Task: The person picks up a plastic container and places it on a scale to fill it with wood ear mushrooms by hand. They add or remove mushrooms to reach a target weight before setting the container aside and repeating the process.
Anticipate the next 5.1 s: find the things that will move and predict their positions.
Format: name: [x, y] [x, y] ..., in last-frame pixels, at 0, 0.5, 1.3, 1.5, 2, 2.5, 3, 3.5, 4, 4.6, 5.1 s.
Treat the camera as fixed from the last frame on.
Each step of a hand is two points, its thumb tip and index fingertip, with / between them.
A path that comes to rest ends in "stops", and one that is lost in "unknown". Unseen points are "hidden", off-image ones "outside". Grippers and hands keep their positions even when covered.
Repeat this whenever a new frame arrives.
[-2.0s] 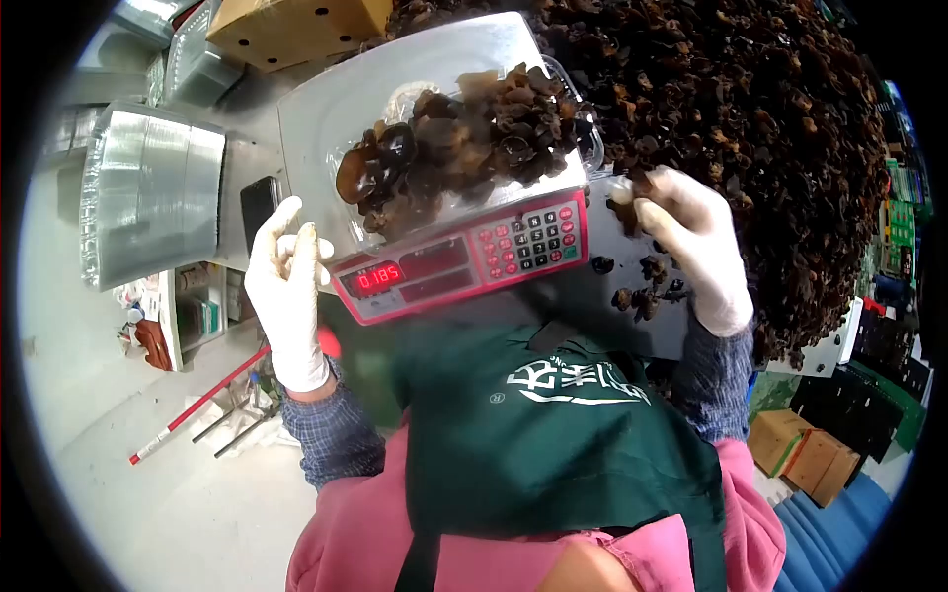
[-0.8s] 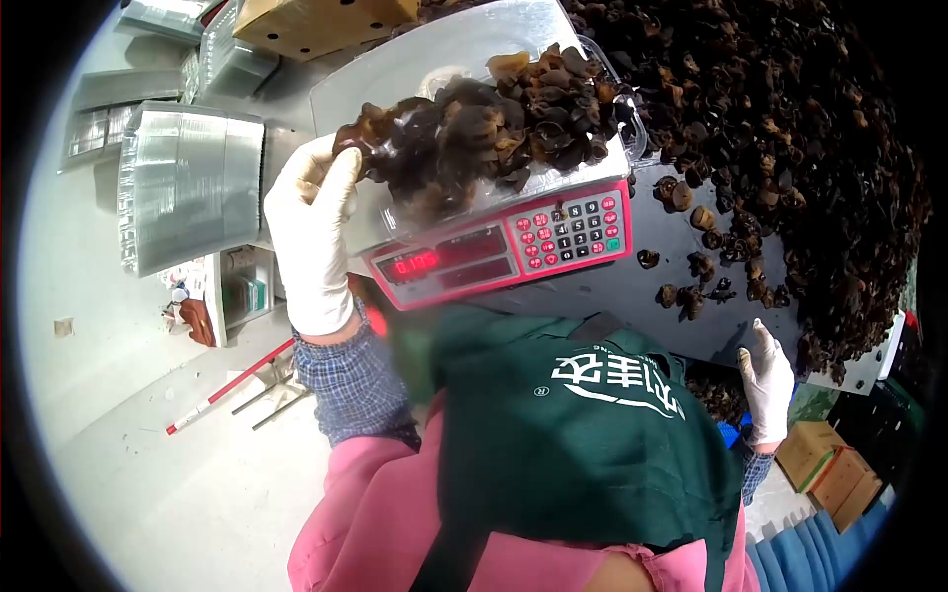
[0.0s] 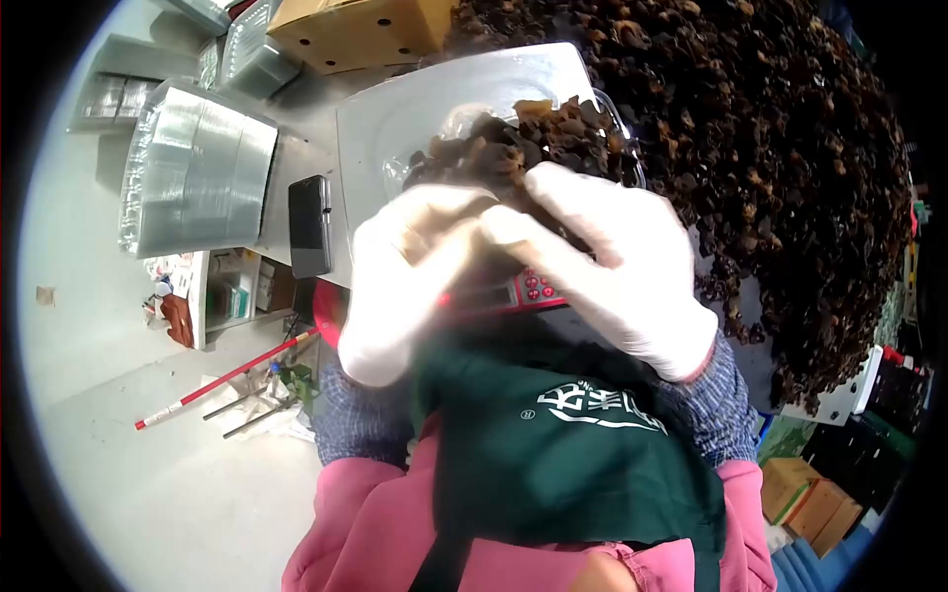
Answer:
large glossy wood ear mushroom: [481, 222] [550, 151] [416, 153] [422, 158] [411, 172] hidden hidden hidden hidden hidden hidden
small brown wood ear mushroom: hidden hidden hidden hidden hidden hidden hidden [586, 151] [728, 328] hidden hidden
left hand: [478, 228]/[483, 196] [504, 254]/[456, 142] [506, 254]/[465, 195] [494, 238]/[456, 197] [365, 210]/[331, 179] [458, 226]/[425, 146] [453, 221]/[434, 157] [457, 211]/[452, 178] [365, 183]/[352, 144] [360, 193]/[354, 159] [380, 230]/[372, 205]
right hand: [556, 259]/[526, 198] [563, 178]/[550, 142] [460, 167]/[446, 153] [471, 168]/[450, 166] [642, 108]/[610, 77] [652, 169]/[638, 145] [457, 192]/[478, 188] [588, 159]/[587, 155] [733, 340]/[734, 340] [732, 374]/[741, 379] [696, 311]/[701, 296]

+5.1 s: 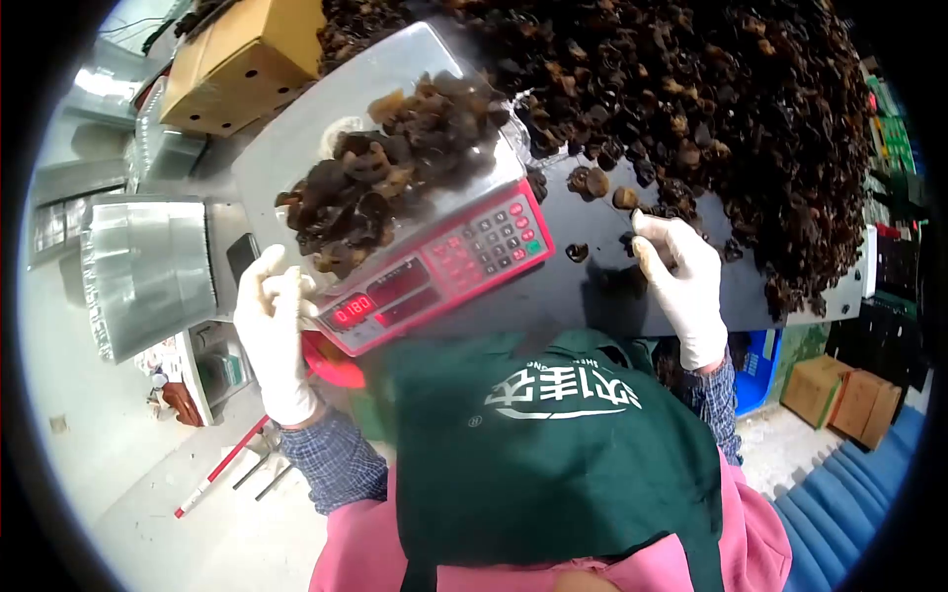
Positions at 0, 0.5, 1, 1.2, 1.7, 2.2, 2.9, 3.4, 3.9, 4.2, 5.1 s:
clear plastic tray: [393, 170] [389, 174] [249, 80] [224, 60] [224, 41] [218, 29] [210, 27] stops
left hand: [289, 271]/[279, 250] [310, 268]/[312, 248] [178, 169]/[183, 153] [164, 130]/[170, 125] [237, 71]/[179, 82] [241, 50]/[177, 65] [109, 289]/[109, 295] [99, 288]/[107, 299] [109, 308]/[112, 313] [106, 304]/[106, 313] [322, 239]/[317, 229]
right hand: [637, 246]/[639, 227] [505, 130]/[504, 124] [323, 28]/[332, 26] [268, 19]/[273, 24] [420, 39]/[418, 52] [634, 161]/[611, 151] [640, 176]/[621, 163] [666, 216]/[648, 199] [664, 213]/[646, 196] [663, 220]/[646, 201] [726, 257]/[723, 237]

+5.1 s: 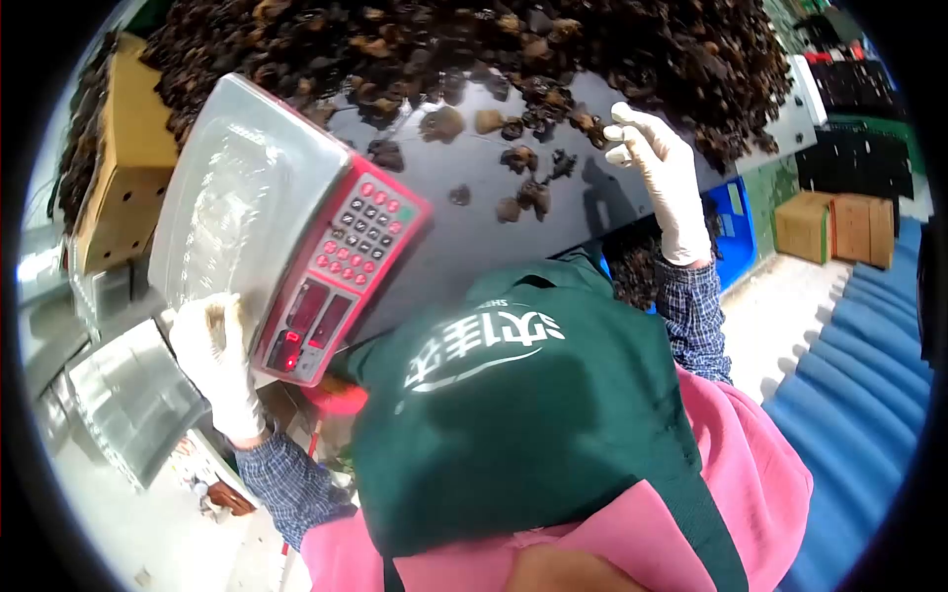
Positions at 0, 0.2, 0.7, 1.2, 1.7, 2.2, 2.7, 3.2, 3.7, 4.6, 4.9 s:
left hand: [229, 304]/[219, 298] [246, 307]/[223, 293] [500, 236]/[487, 158] [502, 220]/[495, 195] [504, 225]/[500, 181] [521, 220]/[512, 169] [521, 229]/[466, 142] [537, 224]/[475, 132] [536, 227]/[469, 137] [527, 228]/[495, 162] [524, 230]/[496, 162]
right hand: [623, 129]/[614, 111] [616, 165]/[611, 143] [587, 184]/[595, 156] [578, 174]/[580, 154] [598, 223]/[593, 186] [562, 188]/[544, 161] [542, 210]/[528, 183] [578, 173]/[571, 145] [538, 140]/[528, 111] [483, 121]/[472, 103] [487, 133]/[469, 126]

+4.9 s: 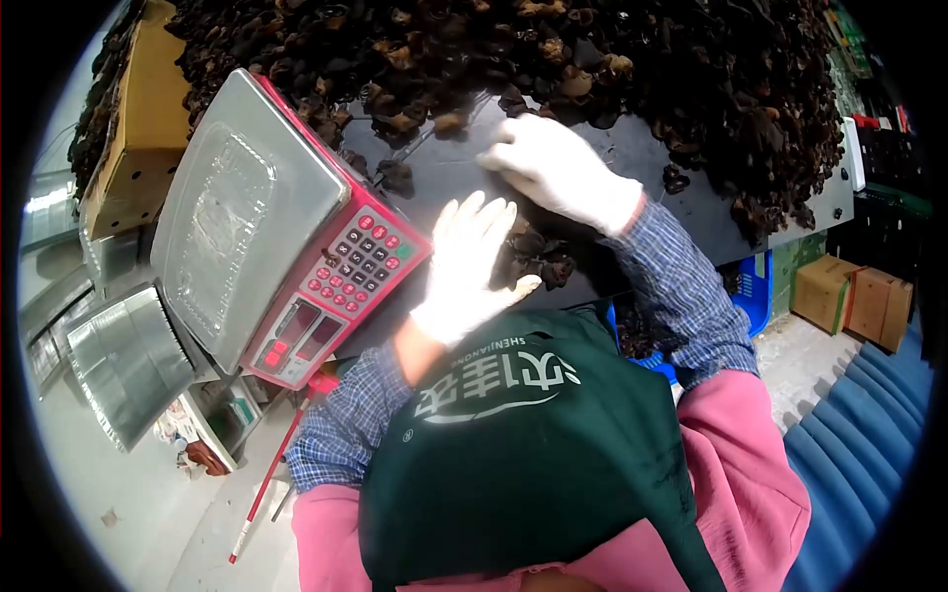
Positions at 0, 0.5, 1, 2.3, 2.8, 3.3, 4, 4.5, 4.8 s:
left hand: [528, 280]/[510, 207] [534, 274]/[521, 204] [529, 275]/[519, 209] [534, 288]/[513, 239] [538, 281]/[518, 202] [531, 278]/[516, 201] [534, 277]/[512, 199] [542, 286]/[505, 188] [536, 283]/[502, 192]
right hand: [507, 172]/[488, 161] [687, 266]/[696, 249] [680, 209]/[696, 179] [513, 242]/[488, 203] [635, 176]/[625, 138] [556, 59]/[549, 31] [669, 196]/[681, 182] [653, 185]/[661, 164] [692, 155]/[689, 155]

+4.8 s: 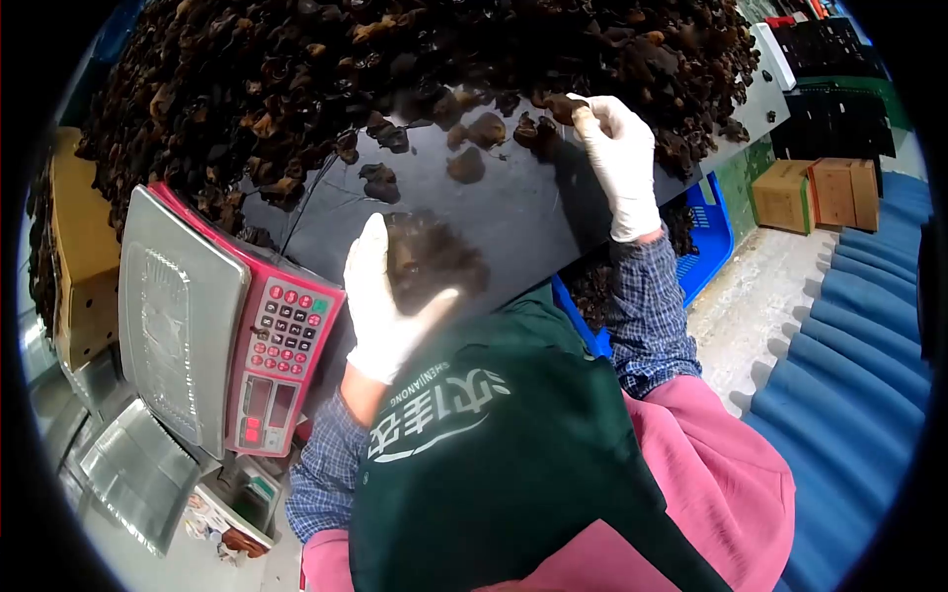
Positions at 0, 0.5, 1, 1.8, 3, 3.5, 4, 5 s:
handful of wood ear mushrooms: [434, 260] [434, 260] [434, 260] [434, 260] [434, 260] [434, 260] [422, 251] [156, 357]
left hand: [453, 295]/[384, 222] [458, 297]/[386, 219] [450, 290]/[380, 218] [448, 289]/[376, 214] [445, 288]/[382, 216] [456, 309]/[373, 233] [438, 276]/[429, 205] [172, 392]/[124, 372]
right hand: [574, 112]/[573, 112] [547, 145]/[560, 124] [479, 181]/[475, 150] [443, 169]/[412, 137] [664, 220]/[660, 207] [494, 173]/[478, 142] [434, 257]/[394, 207] [153, 327]/[104, 302]

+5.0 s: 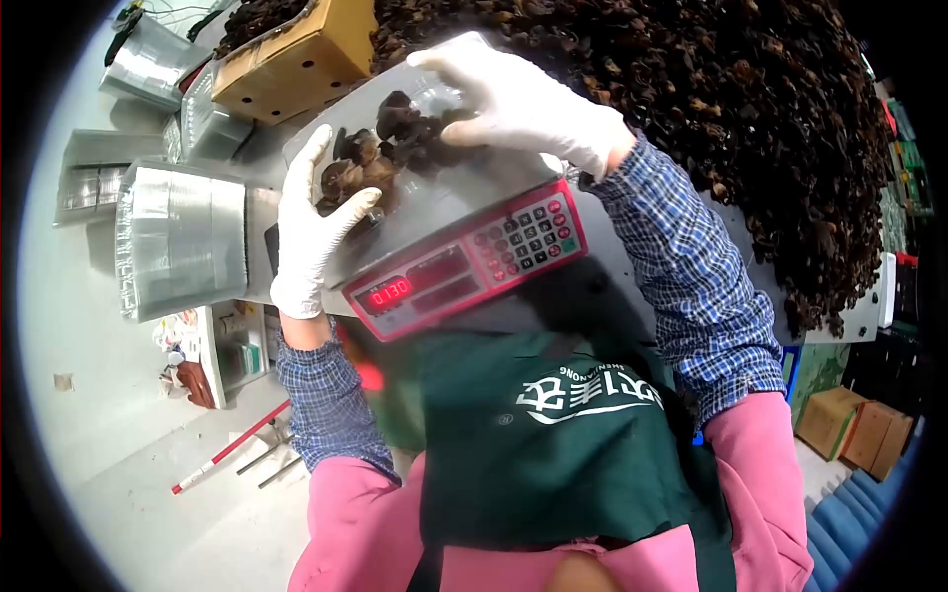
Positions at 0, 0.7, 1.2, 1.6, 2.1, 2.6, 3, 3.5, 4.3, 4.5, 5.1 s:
dark ruffled wood ear mushroom: hidden hidden hidden hidden hidden hidden hidden hidden [696, 218] [696, 218] [789, 312]
left hand: [373, 191]/[329, 133] [304, 195]/[283, 163] [473, 193]/[454, 133] [618, 322]/[624, 263] [617, 309]/[619, 250] [624, 317]/[634, 272] [611, 319]/[620, 287] [681, 239]/[695, 205] [676, 226]/[682, 205] [655, 248]/[660, 230] [614, 212]/[633, 229]
right hand: [449, 127]/[418, 61] [614, 88]/[610, 46] [706, 248]/[706, 217] [716, 187]/[729, 156] [678, 232]/[677, 205] [650, 237]/[641, 217] [669, 295]/[668, 281] [696, 282]/[707, 244] [751, 286]/[756, 270] [732, 269]/[734, 254] [788, 331]/[798, 308]

